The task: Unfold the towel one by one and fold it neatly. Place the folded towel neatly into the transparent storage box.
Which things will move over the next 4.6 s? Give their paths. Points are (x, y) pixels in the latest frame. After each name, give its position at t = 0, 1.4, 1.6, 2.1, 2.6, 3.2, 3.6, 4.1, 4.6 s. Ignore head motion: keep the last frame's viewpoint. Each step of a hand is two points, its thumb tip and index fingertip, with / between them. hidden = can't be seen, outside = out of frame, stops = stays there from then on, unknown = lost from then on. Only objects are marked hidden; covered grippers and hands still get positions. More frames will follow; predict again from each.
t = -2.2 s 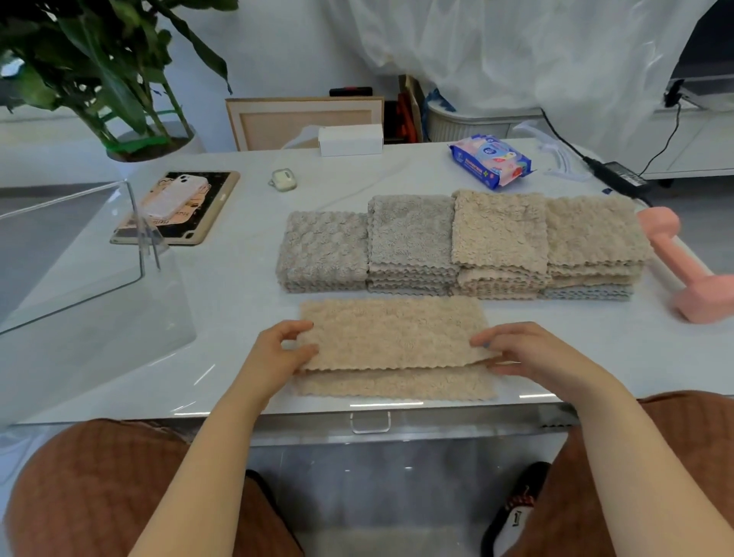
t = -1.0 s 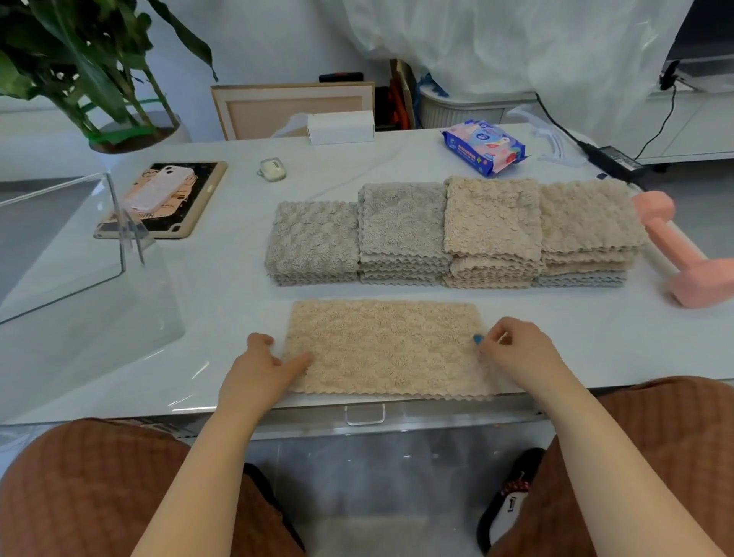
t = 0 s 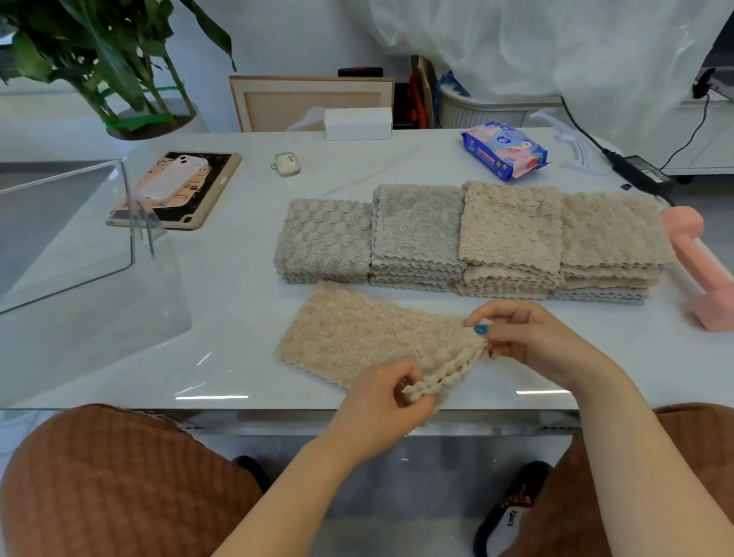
beige towel: (376, 345) (362, 329) (370, 343) (384, 335) (625, 210) (593, 227) (617, 218) stops
transparent storage box: (78, 276) (78, 276) (78, 276) (78, 276) (78, 276) (78, 276) (78, 276) (78, 276) (99, 287)
left hand: (436, 396)/(418, 397) (337, 376)/(340, 357) (330, 350)/(316, 356) (362, 316)/(338, 302) (583, 201)/(597, 191) (551, 237)/(563, 222) (369, 249)/(375, 244) outside outside
right hand: (478, 339)/(464, 331) (422, 351)/(398, 348) (441, 330)/(422, 332) (404, 315)/(427, 292) (686, 212)/(675, 175) (637, 238)/(634, 204) (484, 235)/(468, 230) (197, 241)/(190, 249) (141, 276)/(120, 219)

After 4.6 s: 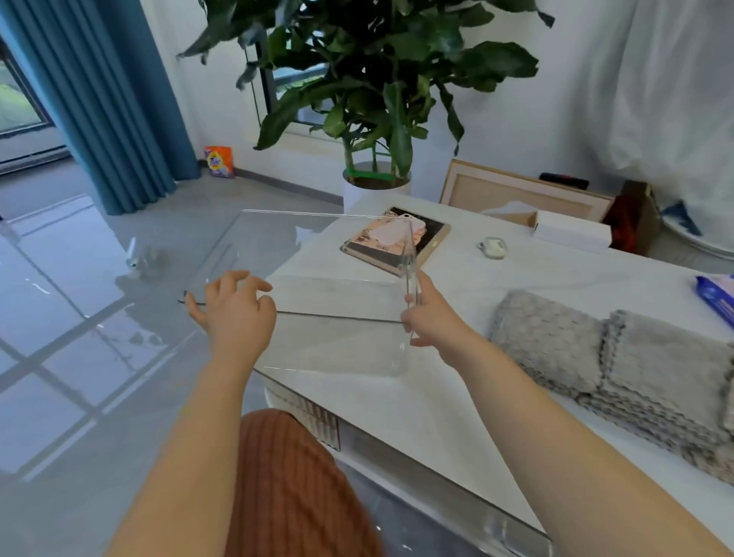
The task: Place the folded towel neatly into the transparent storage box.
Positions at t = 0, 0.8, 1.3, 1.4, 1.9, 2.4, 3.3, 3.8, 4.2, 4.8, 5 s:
transparent storage box: (312, 293) (423, 337) (431, 326) stops
gray towel: (667, 368) (667, 368) (667, 368) (667, 368) (705, 345) outside (626, 313) (588, 334) (508, 271) (398, 296) (391, 306)
left hand: (254, 303)/(267, 294) (318, 339)/(323, 314) (554, 292)/(553, 264) (627, 305)/(624, 281) (670, 345)/(655, 324) outside/(710, 310) (577, 293)/(603, 286) (548, 293)/(555, 317) (478, 272)/(489, 254) (374, 291)/(372, 284) (368, 293)/(367, 291)
right hand: (408, 318)/(406, 267) (555, 389)/(544, 341) (710, 350)/(686, 337) (729, 354)/(700, 338) (715, 375)/(732, 363) outside (669, 340)/(656, 303) (645, 309)/(644, 331) (555, 301)/(555, 276) (413, 312)/(405, 311) (418, 323)/(398, 323)

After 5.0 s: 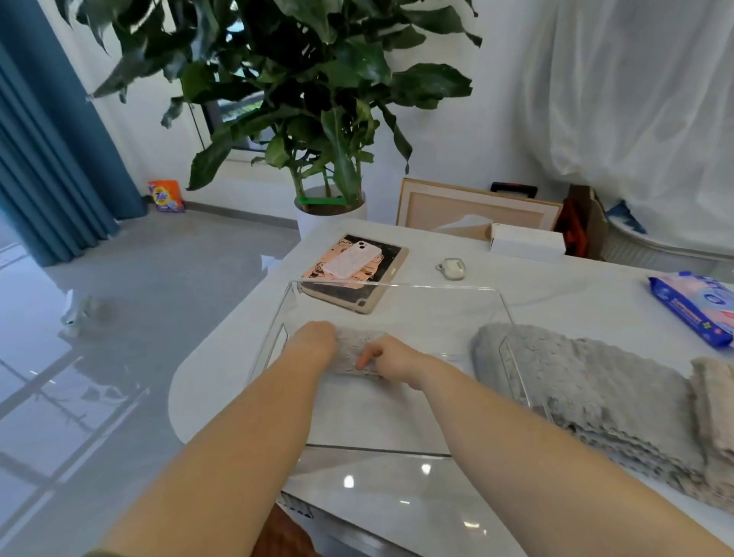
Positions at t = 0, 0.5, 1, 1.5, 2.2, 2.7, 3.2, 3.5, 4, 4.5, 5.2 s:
gray towel: (640, 396) (640, 396) (640, 396) (640, 396) (643, 397) (662, 405) outside outside outside (431, 366) (346, 379)
left hand: (322, 343)/(322, 338) (321, 341)/(324, 337) (325, 360)/(325, 350) (514, 315)/(531, 320) (649, 400)/(571, 361) (660, 398)/(606, 377) (732, 393)/(697, 366) outside/(716, 378) (676, 407)/(676, 399) (401, 330)/(387, 349) (314, 355)/(318, 348)
right hand: (379, 369)/(359, 372) (394, 351)/(374, 353) (398, 358)/(370, 355) (653, 367)/(624, 363) outside (687, 416)/(682, 395) outside outside outside (463, 359)/(483, 358) (393, 393)/(361, 393)

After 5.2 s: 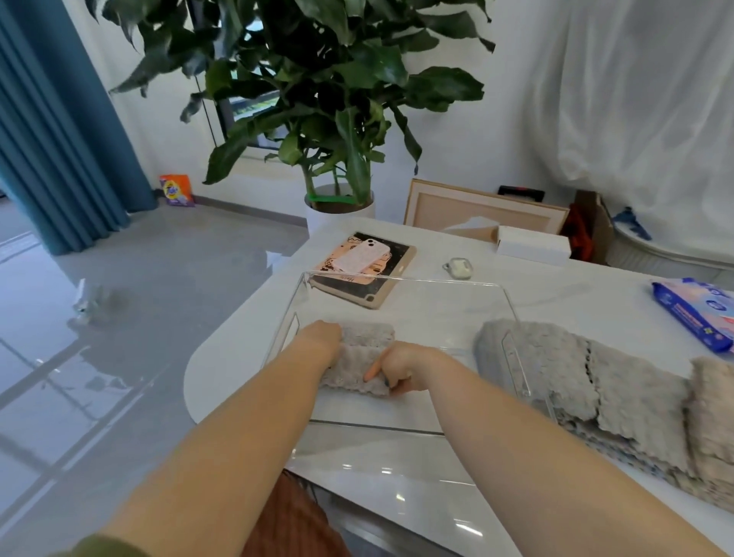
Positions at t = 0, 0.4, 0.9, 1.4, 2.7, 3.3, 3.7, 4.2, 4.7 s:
gray towel: (640, 400) (640, 400) (640, 400) (640, 400) (666, 393) outside outside outside (571, 343)
left hand: (325, 344)/(328, 339) (325, 354)/(328, 335) (417, 313)/(418, 312) (625, 383)/(603, 372) (640, 367)/(614, 365) (690, 350)/(678, 342) (637, 353)/(639, 317) outside/(712, 402) (540, 304)/(543, 325)
right hand: (400, 382)/(369, 382) (404, 383)/(362, 379) (495, 340)/(463, 331) (692, 438)/(677, 422) (691, 396)/(695, 374) outside outside outside (591, 332)/(611, 334)

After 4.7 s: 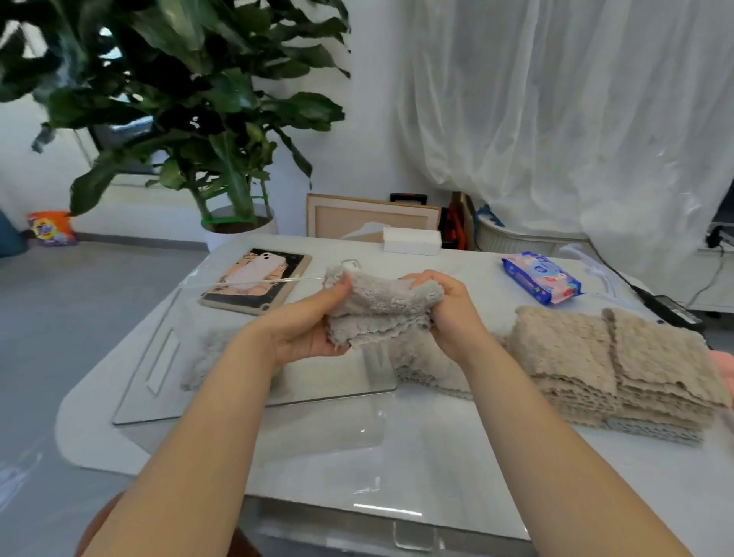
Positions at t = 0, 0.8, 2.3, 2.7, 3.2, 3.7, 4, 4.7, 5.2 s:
gray towel: (382, 307) (230, 397) (230, 405) (229, 409) stops
gray towel: (466, 371) (466, 371) (466, 371) (466, 371) (471, 353) (479, 391) (482, 411) (527, 416) (530, 406)
left hand: (352, 280)/(369, 298) (197, 410)/(210, 390) (200, 406)/(212, 368) (338, 313)/(348, 317) (466, 389)/(469, 370) (465, 429)/(478, 416) (484, 421)/(473, 419) (475, 356)/(483, 373) (496, 378)/(470, 356)
right hand: (410, 298)/(408, 294) (263, 402)/(257, 394) (294, 372)/(294, 376) (413, 322)/(391, 318) (544, 434)/(525, 417) (512, 391)/(499, 400) (488, 413)/(483, 404) (550, 389)/(537, 390) (552, 407)/(549, 389)

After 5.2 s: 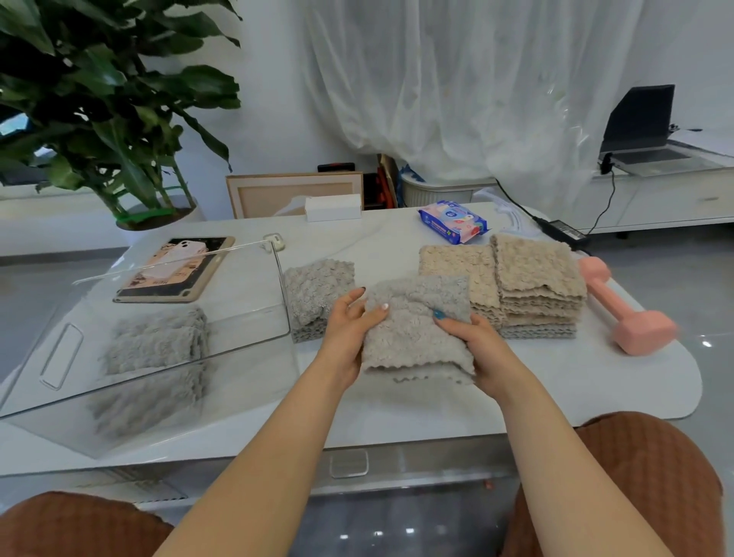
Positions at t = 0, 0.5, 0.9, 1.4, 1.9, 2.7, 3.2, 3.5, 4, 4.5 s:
gray towel: (417, 326) (398, 285) (219, 273) (146, 366) (168, 381) (172, 385) (170, 417) (166, 416) (118, 433) (118, 433)
left hand: (387, 308)/(368, 294) (370, 276)/(365, 265) (161, 271)/(163, 265) (95, 387)/(112, 366) (115, 407)/(128, 388) (120, 399)/(133, 371) (105, 411)/(102, 405) (100, 410)/(101, 401) (316, 269)/(328, 274) (426, 293)/(416, 289)
right hand: (431, 322)/(430, 307) (423, 293)/(411, 269) (275, 266)/(249, 257) (175, 362)/(163, 350) (178, 384)/(176, 369) (179, 383)/(187, 364) (198, 395)/(195, 395) (203, 386)/(208, 380) (372, 267)/(362, 265) (476, 306)/(471, 301)

